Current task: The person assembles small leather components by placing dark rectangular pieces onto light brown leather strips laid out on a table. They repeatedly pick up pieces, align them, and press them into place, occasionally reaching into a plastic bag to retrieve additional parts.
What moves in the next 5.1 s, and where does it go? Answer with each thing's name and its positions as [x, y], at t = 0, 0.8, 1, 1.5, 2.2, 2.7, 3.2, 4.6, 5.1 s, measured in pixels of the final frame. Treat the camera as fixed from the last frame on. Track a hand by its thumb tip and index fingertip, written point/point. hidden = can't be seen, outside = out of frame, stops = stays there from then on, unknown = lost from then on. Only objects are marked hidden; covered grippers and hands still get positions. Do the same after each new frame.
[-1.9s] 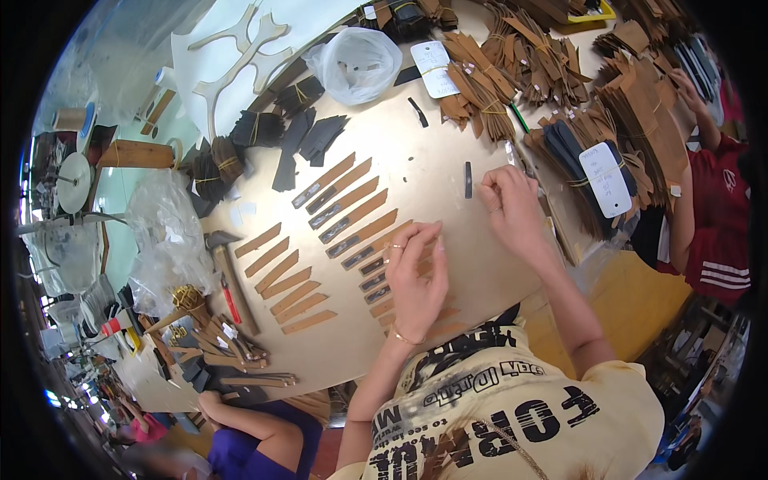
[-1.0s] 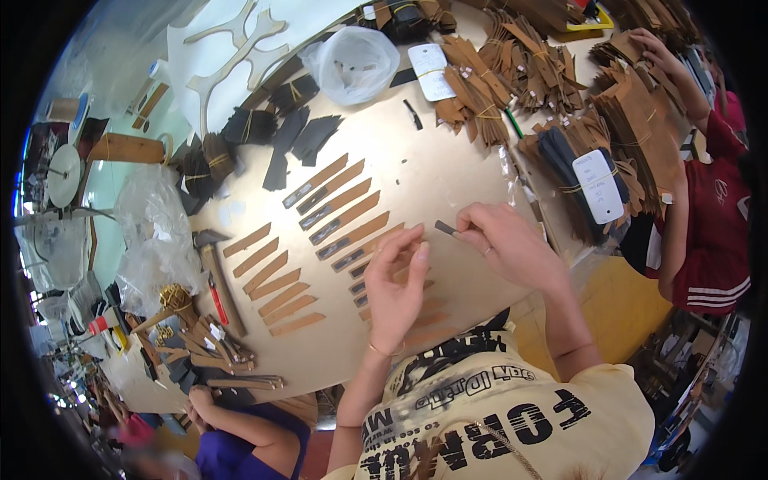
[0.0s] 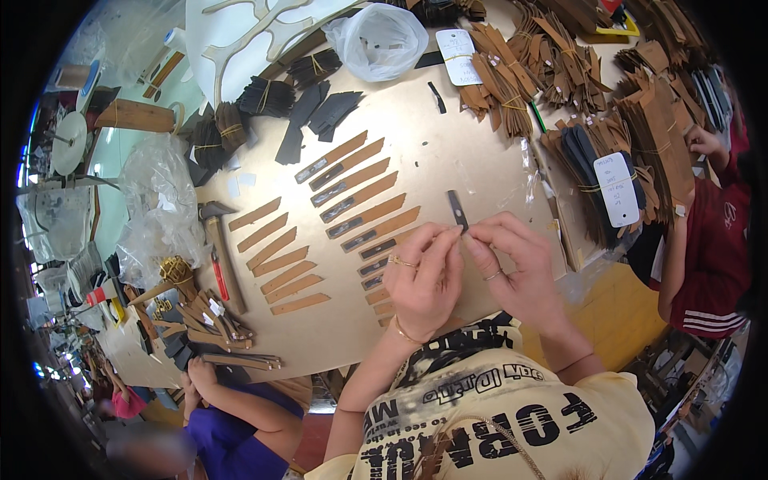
dark rectangular piece: [457, 211] [388, 268] [405, 294] [401, 309] [392, 305] [390, 291] [389, 290] hidden hidden
left hand: [452, 240]/[454, 229] [368, 276]/[371, 265] [389, 303]/[392, 291] [383, 322]/[384, 309] [376, 300]/[365, 292] [385, 293]/[380, 295] [383, 291]/[379, 294] [457, 230]/[477, 195] [486, 215]/[514, 188]
right hand: [467, 250]/[470, 235] [542, 197]/[557, 202] [452, 274]/[450, 239] [410, 314]/[410, 309] [401, 304]/[405, 298] [406, 288]/[411, 285] [405, 286]/[409, 282] [479, 240]/[501, 205] [506, 215]/[525, 183]

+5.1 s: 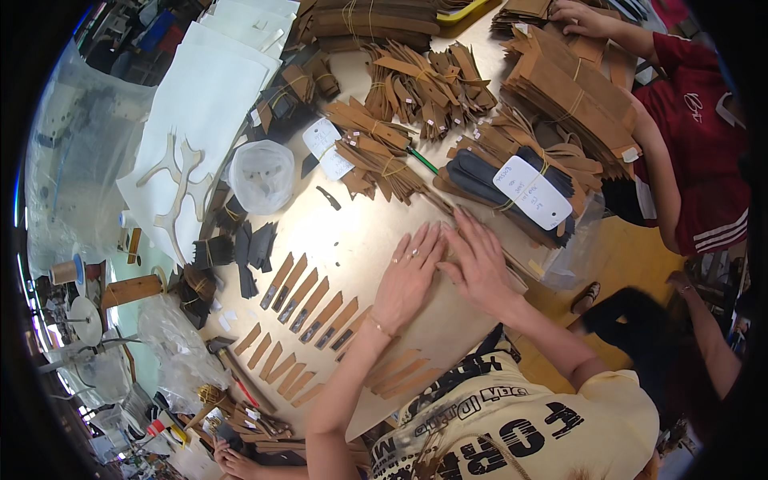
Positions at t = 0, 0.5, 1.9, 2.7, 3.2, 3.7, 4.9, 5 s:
white translucent plastic bag: [262, 175] [262, 175] [262, 175] [265, 155] [266, 200] [288, 183] [294, 172] [298, 177]
left hand: [428, 268]/[442, 233] [372, 294]/[358, 262] [413, 249]/[399, 221] [245, 171]/[238, 165] [249, 212]/[235, 195] [286, 211]/[251, 187] [302, 191]/[285, 173] [303, 200]/[301, 182]
right hand: [442, 264]/[446, 227] [410, 310]/[402, 263] [532, 226]/[542, 222] [645, 191]/[650, 183] [282, 183]/[274, 129] [319, 139]/[292, 122] [315, 147]/[301, 143] [312, 157]/[299, 150]

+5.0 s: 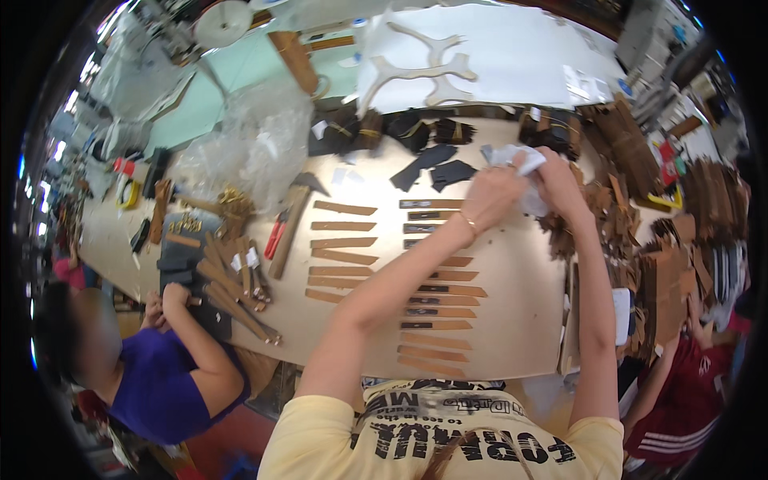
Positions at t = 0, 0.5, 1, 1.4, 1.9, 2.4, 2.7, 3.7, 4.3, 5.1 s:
white translucent plastic bag: [522, 172] [517, 169] [513, 167] [513, 165] [501, 165] [510, 163] [523, 163] [521, 178] stops
dark rectangular piece: hidden hidden hidden hidden [479, 157] [491, 133] [503, 152] [502, 207] [474, 326] [476, 341]
dark rectangular piece: hidden hidden hidden hidden [482, 162] [494, 143] [506, 160] [504, 222] [425, 312] [430, 334]
left hand: [511, 185]/[523, 176] [504, 179]/[498, 168] [505, 176]/[501, 164] [501, 172]/[496, 167] [478, 157]/[471, 157] [481, 138]/[487, 149] [488, 158]/[495, 172] [488, 217]/[488, 218] [423, 306]/[415, 307] [456, 340]/[456, 338]
right hand: [532, 171]/[530, 158] [526, 166]/[523, 162] [524, 169]/[518, 162] [534, 171]/[530, 161] [520, 175]/[518, 163] [516, 182]/[514, 161] [502, 183]/[510, 168] [532, 208]/[540, 190] [485, 345]/[485, 339] [474, 351]/[479, 336]

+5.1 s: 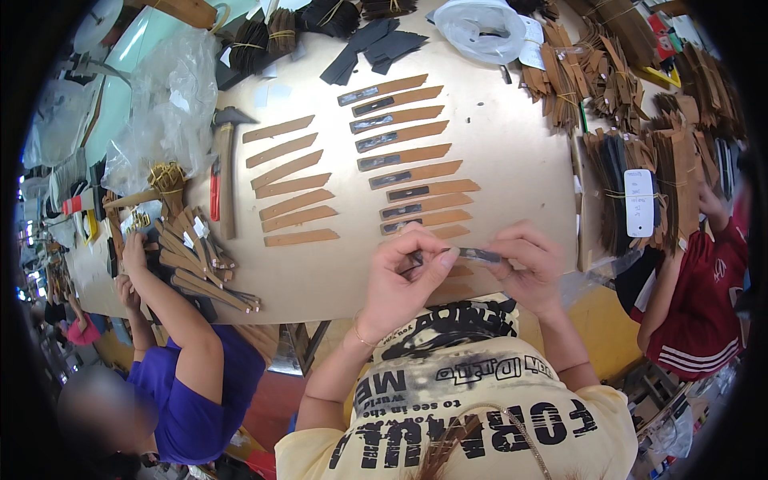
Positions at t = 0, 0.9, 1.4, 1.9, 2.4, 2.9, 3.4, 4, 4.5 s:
dark rectangular piece: [478, 254] [417, 258] [411, 265] [410, 258] stops
dark rectangular piece: [416, 257] [378, 283] hidden hidden hidden hidden hidden [394, 291] [416, 313]
left hand: [452, 258]/[451, 256] [404, 267]/[403, 266] [402, 270]/[397, 268] [399, 262]/[394, 261] [399, 261]/[393, 261] [395, 264]/[389, 254] [388, 279]/[386, 249] [399, 312]/[373, 254] [377, 305]/[368, 287]
right hand: [478, 266]/[481, 247] [498, 228]/[517, 203] [427, 265]/[424, 256] [425, 257]/[429, 249] [425, 258]/[428, 249] [442, 266]/[417, 252] [469, 266]/[445, 252] [418, 293]/[417, 283] [441, 322]/[429, 320]

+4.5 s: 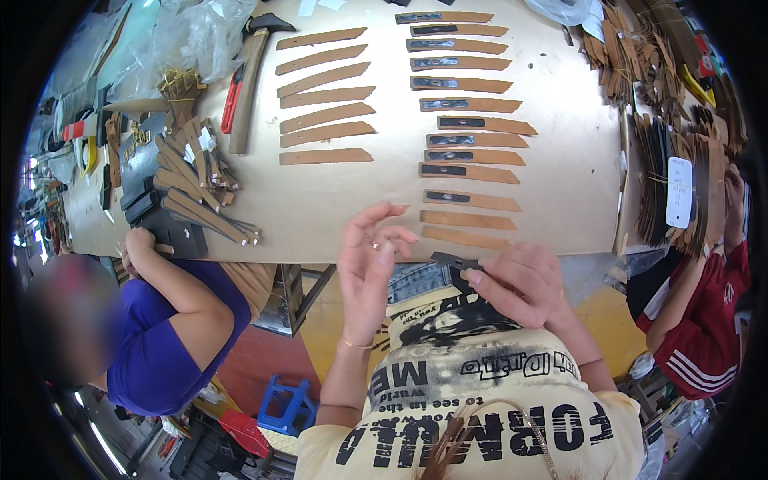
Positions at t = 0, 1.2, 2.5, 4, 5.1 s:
dark rectangular piece: [455, 262] [447, 220] [440, 218] [444, 214] [468, 213]
left hand: [410, 245]/[402, 221] [432, 218]/[426, 218] [410, 237]/[427, 213] [450, 238]/[454, 217] [430, 212]/[433, 212]
right hand: [480, 278]/[472, 270] [463, 225]/[471, 216] [460, 233]/[453, 212] [470, 254]/[473, 221] [470, 252]/[471, 221]

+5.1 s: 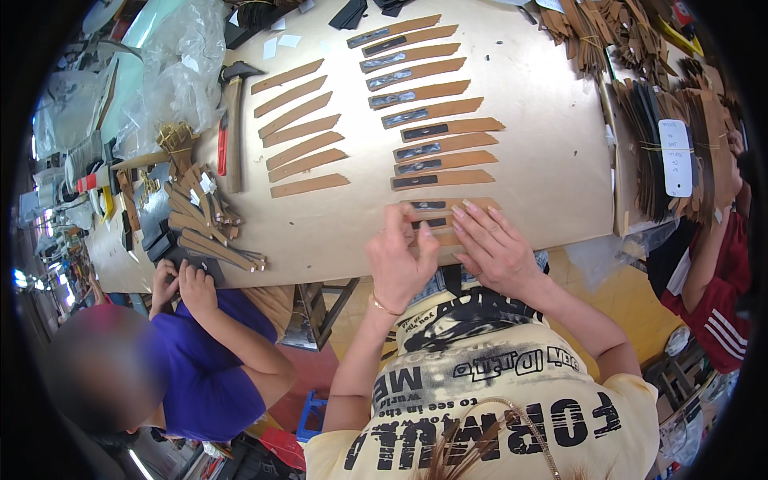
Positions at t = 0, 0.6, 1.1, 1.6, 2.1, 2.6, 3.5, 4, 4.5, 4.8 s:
left hand: [413, 222]/[414, 222] [436, 224]/[441, 203] [389, 208]/[393, 204] [380, 192]/[379, 215] [433, 185]/[437, 165] [437, 179]/[438, 164] [434, 177]/[434, 161] [435, 187]/[434, 160] [434, 179]/[433, 159] [431, 177]/[433, 160]
right hand: [462, 254]/[459, 224] [462, 255]/[458, 223] [461, 255]/[457, 224] [461, 257]/[458, 228] [454, 216]/[452, 177] [455, 214]/[453, 179] [455, 214]/[454, 179] [453, 213]/[453, 179] stops

